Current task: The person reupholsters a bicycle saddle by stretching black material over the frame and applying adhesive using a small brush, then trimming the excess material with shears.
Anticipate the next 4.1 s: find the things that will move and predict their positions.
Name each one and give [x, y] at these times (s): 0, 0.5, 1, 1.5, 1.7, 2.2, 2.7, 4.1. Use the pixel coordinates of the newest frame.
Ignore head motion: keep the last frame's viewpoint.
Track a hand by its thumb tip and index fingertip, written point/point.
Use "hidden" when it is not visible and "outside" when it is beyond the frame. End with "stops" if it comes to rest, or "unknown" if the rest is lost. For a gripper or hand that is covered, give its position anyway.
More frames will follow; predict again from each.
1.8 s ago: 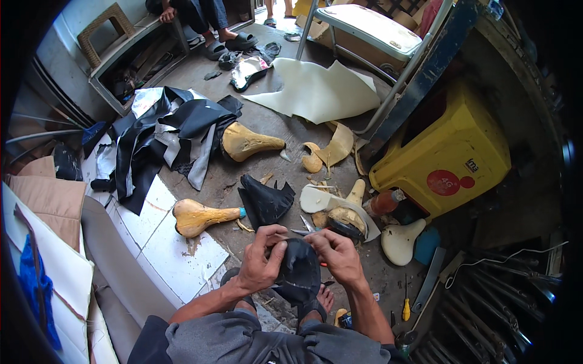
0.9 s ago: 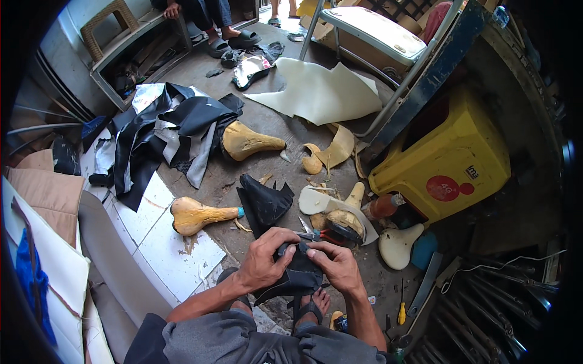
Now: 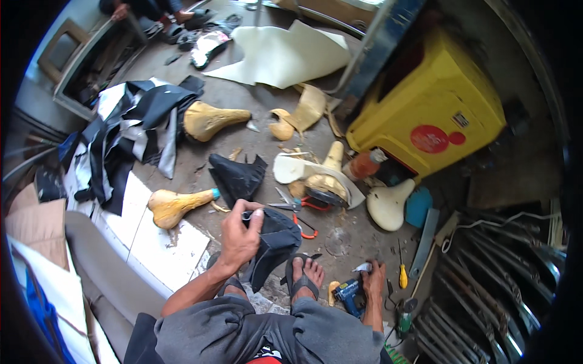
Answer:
bicycle saddle with loose black cover: [272, 244] [273, 246] [267, 256] [272, 255] [270, 251] [277, 251] [284, 261] [278, 258]
small white glue bottle: [363, 268] [333, 234] [275, 232] [278, 230] [301, 225] [354, 248] hidden [345, 265]
left hand: [258, 210]/[258, 208] [258, 213]/[258, 213] [257, 216]/[259, 213] [260, 217]/[263, 215] [256, 216]/[259, 215] [268, 220]/[269, 217] [271, 232]/[268, 227] [273, 229]/[288, 228]
right hand: [364, 272]/[370, 261] [335, 244]/[343, 231] [289, 239]/[290, 221] [290, 237]/[291, 220] [313, 231]/[317, 218] [349, 242]/[354, 237] [283, 221]/[279, 232] [286, 236]/[291, 234]

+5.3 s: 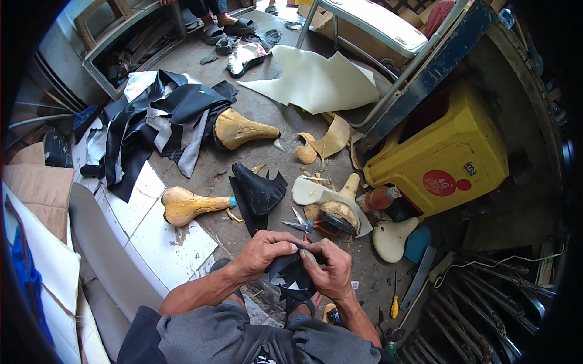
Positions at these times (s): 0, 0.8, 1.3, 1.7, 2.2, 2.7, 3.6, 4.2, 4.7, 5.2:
bicycle saddle with loose black cover: [290, 272] [292, 246] [292, 247] [291, 267] [282, 236] [282, 235] [290, 251] [293, 283] [297, 287] [286, 284]
left hand: [293, 249]/[306, 246] [277, 225]/[286, 220] [279, 228]/[287, 221] [291, 236]/[302, 229] [250, 209]/[260, 203] [239, 210]/[249, 197] [285, 265]/[285, 239] [300, 288]/[303, 274] [309, 281]/[306, 275] [299, 277]/[298, 267]
right hand: [304, 254]/[308, 251] [324, 236]/[308, 235] [318, 240]/[309, 235] [319, 240]/[306, 235] [338, 246]/[325, 231] [308, 267]/[326, 224] [303, 259]/[307, 242] [308, 284]/[308, 279] [312, 291]/[314, 284] [307, 278]/[312, 276]

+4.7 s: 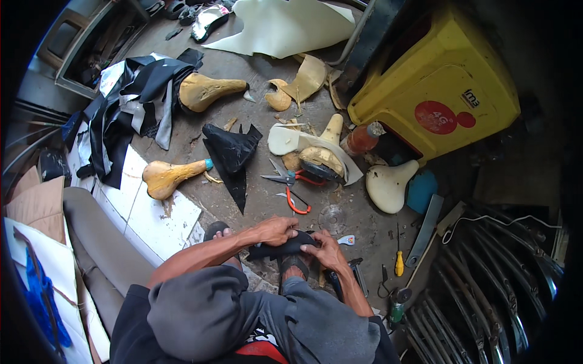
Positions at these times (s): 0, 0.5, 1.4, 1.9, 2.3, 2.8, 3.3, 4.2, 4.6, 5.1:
bicycle saddle with loose black cover: [285, 245] [274, 243] [280, 237] [280, 209] [280, 194] [273, 212] [271, 212] [262, 204] [261, 203] [260, 200]
small white glue bottle: [346, 240] [346, 240] [346, 240] [346, 240] [346, 240] [346, 240] [346, 240] [340, 239] [347, 232] [321, 223]
left hand: [296, 237]/[294, 231] [287, 234]/[286, 223] [295, 242]/[290, 234] [289, 221]/[296, 213] [283, 220]/[285, 214] [273, 234]/[288, 226] [279, 235]/[289, 228] [279, 222]/[279, 216] [278, 221]/[279, 215] [279, 217]/[279, 211]
right hand: [301, 248]/[305, 240] [295, 235]/[301, 231] [307, 241]/[308, 237] [315, 226]/[310, 213] [306, 229]/[303, 223] [300, 245]/[296, 236] [301, 243]/[298, 235] [342, 248]/[342, 234] [340, 238]/[346, 229] [318, 229]/[323, 217]

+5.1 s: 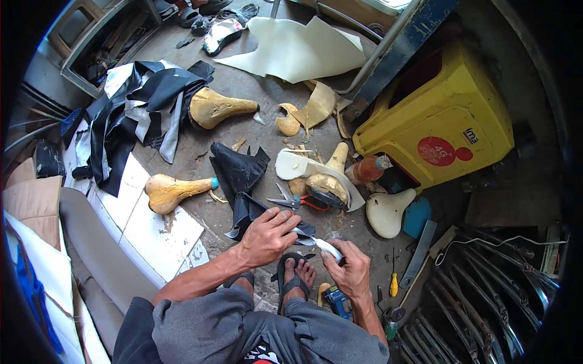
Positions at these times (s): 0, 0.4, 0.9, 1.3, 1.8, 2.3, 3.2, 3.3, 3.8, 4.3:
bicycle saddle with loose black cover: [271, 225] [270, 225] [272, 228] [269, 228] [270, 224] [274, 226] [285, 233] [287, 234] [292, 242] [292, 248]
small white glue bottle: [328, 248] [325, 247] [317, 248] [320, 249] [341, 257] [343, 258] stops
left hand: [289, 242]/[289, 236] [291, 241]/[291, 235] [292, 242]/[290, 237] [289, 241]/[289, 237] [289, 239]/[288, 234] [295, 240]/[299, 234] [299, 238]/[300, 225] [298, 237]/[299, 222] [294, 230]/[291, 220] [295, 230]/[290, 220]
right hand: [326, 254]/[331, 243] [323, 252]/[326, 242] [317, 254]/[322, 244] [321, 254]/[325, 245] [337, 256]/[347, 243] [313, 246]/[314, 241] [310, 236]/[323, 224] [309, 236]/[323, 223] [307, 234]/[318, 216] [306, 230]/[305, 235]

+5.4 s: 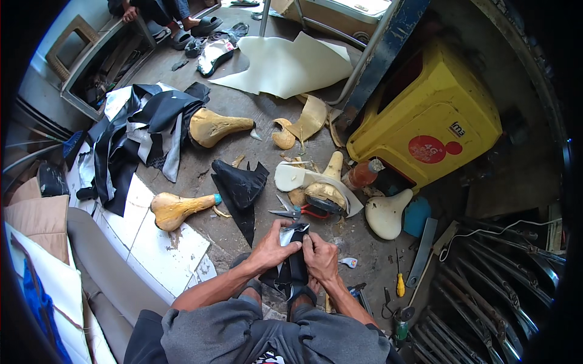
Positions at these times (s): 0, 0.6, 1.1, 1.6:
bicycle saddle with loose black cover: [293, 257] [284, 245] [286, 244] [280, 245]
left hand: [298, 245]/[288, 224] [277, 221]/[288, 218] [277, 218]/[292, 216] [269, 214]/[287, 218]
right hand: [305, 236]/[306, 236] [303, 240]/[298, 237] [299, 245]/[300, 233] [297, 246]/[296, 238]

